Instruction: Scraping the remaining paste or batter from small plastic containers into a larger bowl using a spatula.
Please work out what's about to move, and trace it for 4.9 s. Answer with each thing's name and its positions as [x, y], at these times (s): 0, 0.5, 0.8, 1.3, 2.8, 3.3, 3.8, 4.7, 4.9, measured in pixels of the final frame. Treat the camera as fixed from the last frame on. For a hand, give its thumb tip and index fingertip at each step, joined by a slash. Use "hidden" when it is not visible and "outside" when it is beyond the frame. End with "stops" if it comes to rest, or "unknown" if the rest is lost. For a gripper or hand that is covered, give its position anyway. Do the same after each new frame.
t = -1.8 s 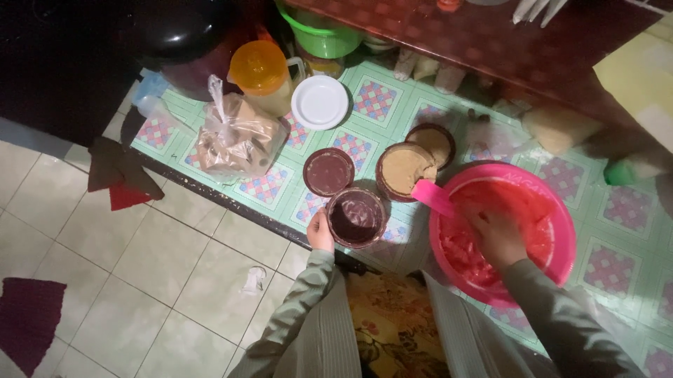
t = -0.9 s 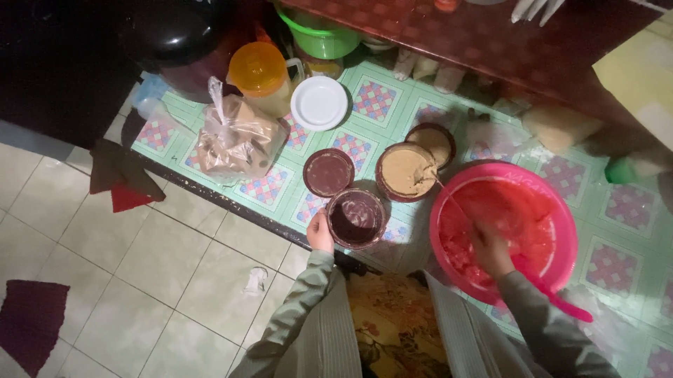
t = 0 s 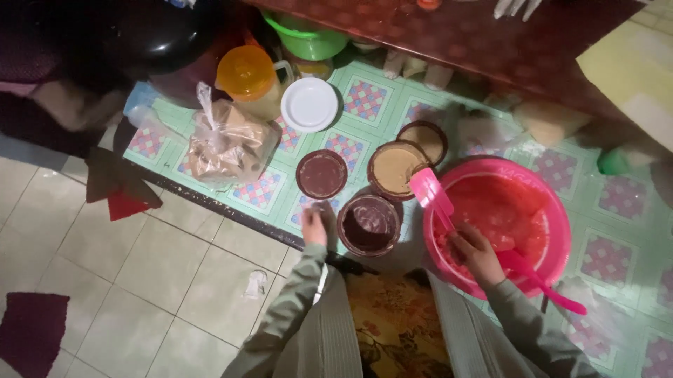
bright pink flat spatula: [437, 203] [460, 204] [460, 205] [465, 199] [458, 197] [386, 204] [346, 203] [431, 203] [425, 203]
brown tub of chocolate paste: [369, 224] [369, 224] [369, 224] [369, 224] [369, 224] [371, 231] [365, 238] [319, 157] [319, 157]
brown Goldenfil lid with chocolate-coated underside: [321, 174] [321, 174] [324, 174] [318, 180] [375, 228] [369, 228] [362, 234] [316, 152] [316, 152]
left hand: [319, 206]/[316, 205] [302, 190]/[299, 190] [303, 190]/[297, 189] [312, 192]/[302, 189] [379, 191]/[358, 202] [367, 192]/[350, 194] [362, 208]/[355, 201] [335, 196]/[344, 200] [358, 183]/[365, 189]
right hand: [452, 234]/[449, 228] [473, 238]/[466, 246] [473, 239]/[468, 241] [476, 235]/[472, 231] [465, 233]/[460, 241] [398, 224]/[396, 214] [369, 214]/[367, 204] [419, 235]/[424, 215] [420, 233]/[424, 217]

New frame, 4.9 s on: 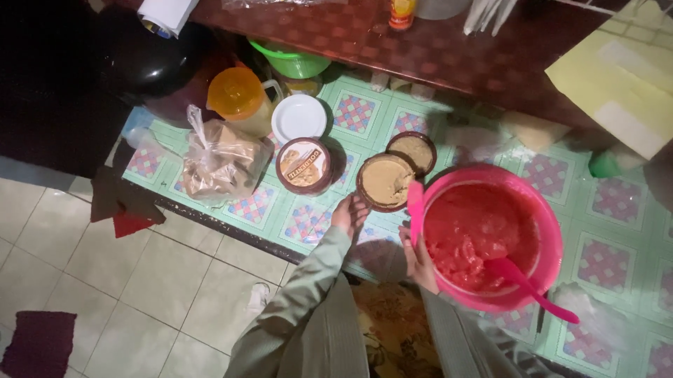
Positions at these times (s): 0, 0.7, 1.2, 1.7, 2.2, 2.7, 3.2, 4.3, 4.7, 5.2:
bright pink flat spatula: [415, 212] [455, 174] [418, 133] [424, 133] [418, 133] [413, 132] [388, 177] [371, 216] [373, 215] [400, 217]
brown tub of tan paste: [385, 182] [387, 182] [375, 191] [366, 215] [368, 218] stops
brown lid coated with tan paste: [411, 153] [411, 153] [411, 153] [409, 156] [394, 160] [373, 163] [338, 224] [291, 228] [307, 225] [328, 234]
large pink bowl of red batter: [489, 237] [524, 229] stops
left hand: [350, 195]/[358, 200] [355, 185]/[358, 191] [344, 193]/[349, 203] [336, 218]/[340, 224] [337, 221]/[343, 222] [331, 206]/[332, 207] [314, 203]/[326, 200] [280, 213]/[289, 202] [290, 214]/[292, 200] [299, 220]/[299, 206]
right hand: [412, 242]/[415, 226] [440, 191]/[437, 182] [437, 157]/[437, 163] [441, 154]/[441, 157] [417, 161]/[423, 162] [407, 168]/[407, 171] [381, 212]/[382, 213] [380, 238]/[363, 238] [395, 244]/[388, 240] [425, 249]/[422, 236]

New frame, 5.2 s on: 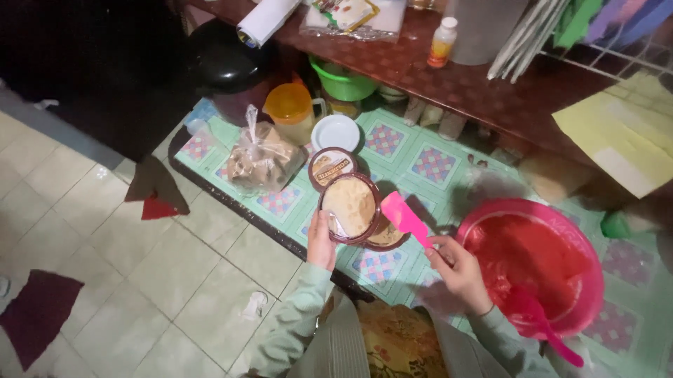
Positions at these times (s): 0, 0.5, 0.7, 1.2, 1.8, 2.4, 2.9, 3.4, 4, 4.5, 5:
bright pink flat spatula: [411, 222] [390, 225] [385, 228] [385, 232] [370, 238] [379, 238] [366, 242] [348, 250] [344, 254] [339, 258] [364, 256]
brown lid coated with tan paste: [349, 208] [328, 215] [321, 219] [321, 220] [313, 222] [321, 220] [311, 225] [295, 243] [296, 252] [293, 255] [321, 253]
left hand: [322, 206]/[323, 199] [297, 218]/[300, 208] [291, 220]/[293, 209] [290, 221]/[293, 210] [286, 233]/[288, 217] [290, 231]/[291, 213] [276, 238]/[283, 219] [259, 259]/[267, 235] [259, 267]/[269, 245] [255, 274]/[264, 251] [287, 259]/[291, 240]
right hand: [429, 253]/[428, 242] [415, 247]/[412, 235] [410, 249]/[406, 236] [411, 249]/[405, 238] [397, 257]/[390, 242] [407, 260]/[400, 246] [393, 261]/[387, 250] [376, 267]/[370, 256] [371, 271]/[366, 256] [365, 277]/[361, 261] [386, 277]/[387, 269]

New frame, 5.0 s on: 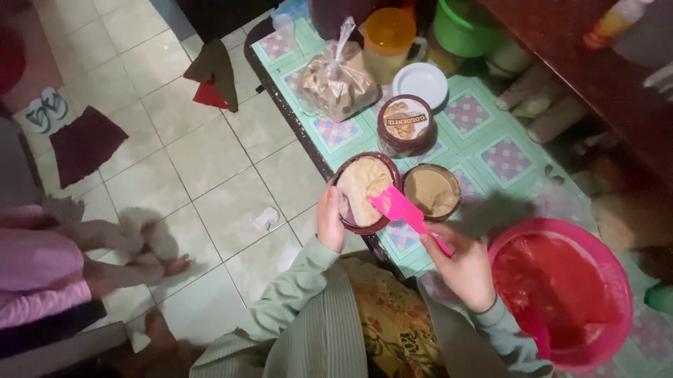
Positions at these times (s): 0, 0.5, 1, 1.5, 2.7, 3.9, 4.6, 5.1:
bright pink flat spatula: [408, 212] [414, 206] [402, 183] [392, 178] [387, 207] [451, 215] [466, 224] [474, 222]
brown lid coated with tan paste: [367, 192] [368, 196] [357, 198] [348, 200] [354, 220] [362, 213] [362, 213] [376, 215]
left hand: [339, 182]/[346, 167] [338, 186]/[344, 172] [325, 182]/[336, 173] [321, 184]/[332, 182] [317, 195]/[337, 193] [327, 189]/[345, 187] [327, 190]/[345, 188] [345, 185]/[363, 192]
right hand: [421, 240]/[425, 234] [436, 230]/[432, 220] [426, 198]/[419, 190] [416, 185]/[409, 180] [406, 209]/[402, 201] [472, 247]/[468, 239] [492, 256]/[491, 245] [489, 261]/[489, 241]

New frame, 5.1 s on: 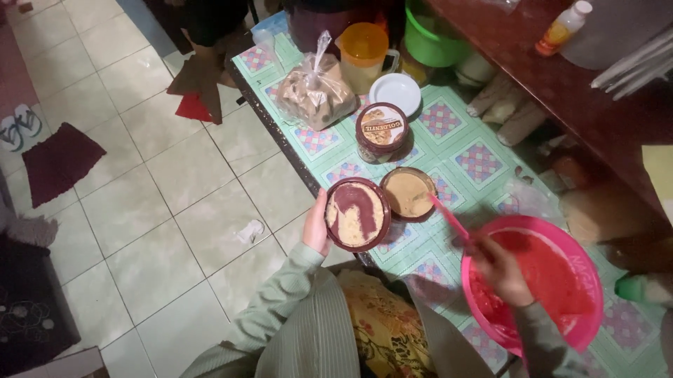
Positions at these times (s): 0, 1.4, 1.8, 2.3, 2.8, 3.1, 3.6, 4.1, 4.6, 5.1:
bright pink flat spatula: [451, 219] [401, 230] [395, 232] [402, 224] [395, 211] [391, 209] [377, 222] [406, 198] [389, 213] [384, 221]
brown lid coated with tan paste: [356, 214] [358, 217] [359, 218] [358, 228] [360, 238] [356, 242] [364, 234] [345, 208] [353, 208] [354, 209]
left hand: [325, 186]/[343, 193] [339, 176]/[352, 199] [338, 183]/[341, 212] [341, 184]/[358, 197] [352, 183]/[360, 204] [352, 186]/[358, 199] [369, 174]/[379, 200] [330, 167]/[340, 180] [341, 165]/[346, 180] [344, 164]/[351, 179]
right hand: [467, 257]/[466, 237] [433, 256]/[430, 240] [423, 253]/[421, 244] [431, 249]/[429, 239] [435, 221]/[424, 217] [424, 213]/[415, 213] [407, 220]/[394, 220] [441, 214]/[429, 197] [421, 224]/[409, 217] [414, 232]/[407, 227]

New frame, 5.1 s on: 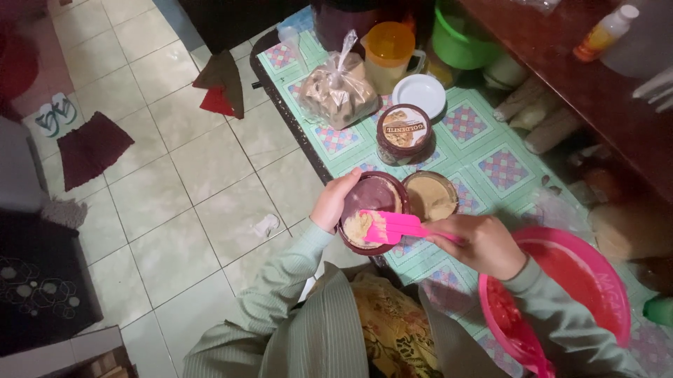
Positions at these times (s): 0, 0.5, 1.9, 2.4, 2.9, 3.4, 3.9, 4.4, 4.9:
bright pink flat spatula: [402, 226] [408, 215] [393, 219] [411, 193] [380, 199] [385, 187] [393, 186] [405, 192] [410, 195]
brown lid coated with tan paste: [372, 212] [372, 208] [373, 192] [358, 173] [328, 160] [340, 167] [349, 175] [354, 185] [359, 190]
left hand: [365, 166]/[371, 182] [357, 165]/[365, 178] [350, 156]/[363, 167] [323, 172]/[332, 164] [319, 193]/[313, 186] [329, 204]/[324, 190] [326, 206]/[325, 189] [328, 210]/[330, 194] [331, 210]/[333, 194]
right hand: [433, 239]/[426, 234] [441, 233]/[435, 223] [418, 240]/[411, 232] [432, 222]/[428, 213] [401, 228]/[399, 216] [403, 217]/[401, 209] [414, 218]/[412, 211] [430, 226]/[430, 217] [431, 228]/[433, 218]

